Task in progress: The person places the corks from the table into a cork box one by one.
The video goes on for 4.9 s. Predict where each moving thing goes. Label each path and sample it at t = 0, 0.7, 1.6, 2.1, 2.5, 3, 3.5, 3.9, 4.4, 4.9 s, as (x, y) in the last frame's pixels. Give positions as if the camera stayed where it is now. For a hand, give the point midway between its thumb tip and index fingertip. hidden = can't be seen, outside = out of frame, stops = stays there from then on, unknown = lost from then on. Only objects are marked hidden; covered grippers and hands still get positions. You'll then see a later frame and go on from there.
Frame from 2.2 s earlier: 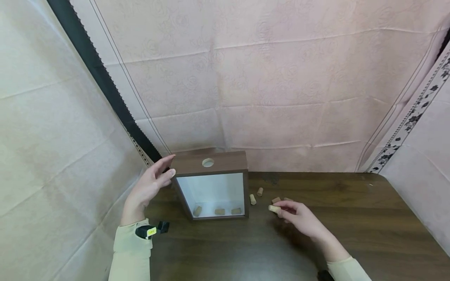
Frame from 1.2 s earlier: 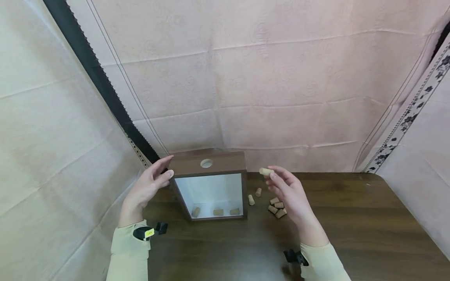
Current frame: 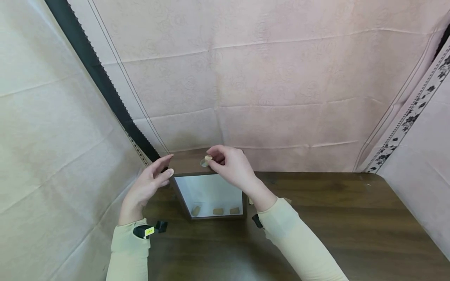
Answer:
pale cork: (207, 160) (207, 212) stops
brown cork: (279, 213) (279, 213) (279, 213) (279, 213) (279, 215) (280, 220) (282, 224) (281, 223) (280, 214) (266, 194)
right hand: (206, 158) (208, 161) (265, 194) (277, 211) (279, 214) (280, 220) (281, 225) (281, 224) (278, 214) (265, 195)

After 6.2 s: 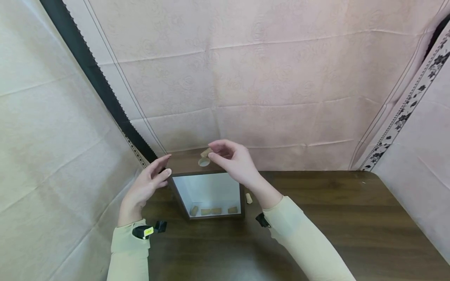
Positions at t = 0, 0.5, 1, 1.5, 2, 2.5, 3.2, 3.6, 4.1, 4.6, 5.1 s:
brown cork: (207, 153) (204, 155) (205, 157) (205, 161) (207, 183) (209, 206) stops
right hand: (208, 152) (204, 152) (204, 154) (204, 157) (203, 158) (204, 157) (248, 180) (274, 201) (283, 207) (286, 211) (289, 215)

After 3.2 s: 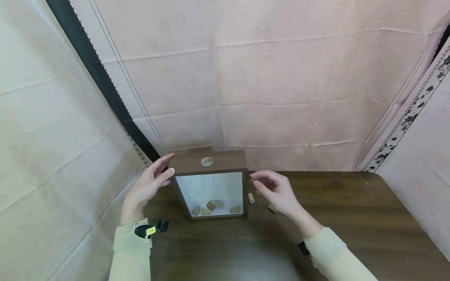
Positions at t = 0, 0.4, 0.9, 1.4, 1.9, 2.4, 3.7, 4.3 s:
pale cork: (288, 207) (288, 207) (288, 209) (291, 213) (291, 215) (291, 215) (290, 209) (276, 191)
right hand: (251, 180) (277, 202) (285, 208) (289, 211) (291, 216) (291, 217) (290, 211) (276, 189)

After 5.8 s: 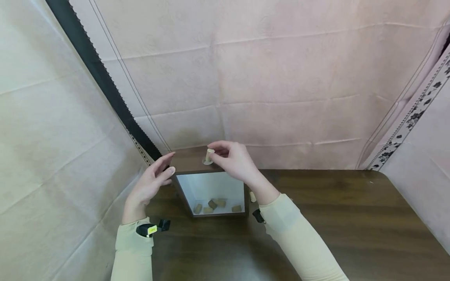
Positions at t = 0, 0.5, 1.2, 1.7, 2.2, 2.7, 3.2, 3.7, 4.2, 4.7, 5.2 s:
pale cork: (210, 155) (221, 174) (238, 202) stops
tan cork: (288, 200) (288, 200) (288, 200) (288, 200) (288, 200) (288, 200) (288, 200) (288, 200) (288, 199) (290, 199) (294, 193)
right hand: (207, 152) (207, 155) (210, 153) (241, 157) (268, 175) (290, 186) (292, 195) (289, 200) (288, 201) (290, 200) (293, 193)

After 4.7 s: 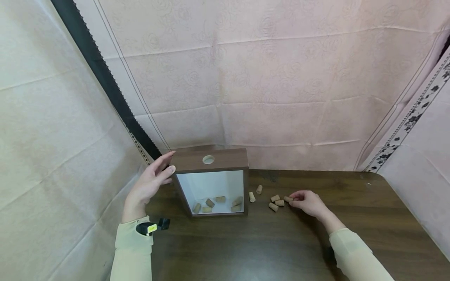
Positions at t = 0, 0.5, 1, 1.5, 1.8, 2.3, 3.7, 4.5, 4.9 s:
tan cork: (288, 199) (292, 193) (283, 181) (270, 174) (263, 165) (224, 157) (210, 157) (220, 206) (220, 206)
right hand: (289, 200) (291, 193) (282, 181) (271, 175) (262, 168) (226, 159) (208, 156) (210, 153) (240, 147)

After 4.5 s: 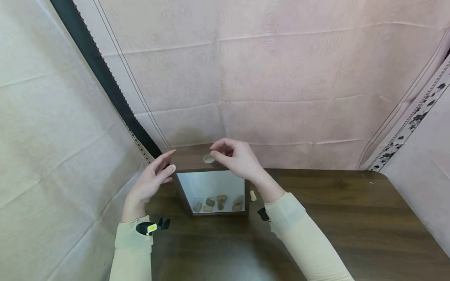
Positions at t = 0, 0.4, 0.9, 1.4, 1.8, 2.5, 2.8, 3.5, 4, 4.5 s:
tan cork: (275, 206) (275, 206) (275, 206) (275, 206) (274, 207) (273, 211) (273, 212) (272, 211) (270, 208) (276, 193)
right hand: (210, 152) (241, 146) (259, 181) (272, 203) (271, 206) (273, 213) (272, 213) (271, 214) (268, 208) (275, 194)

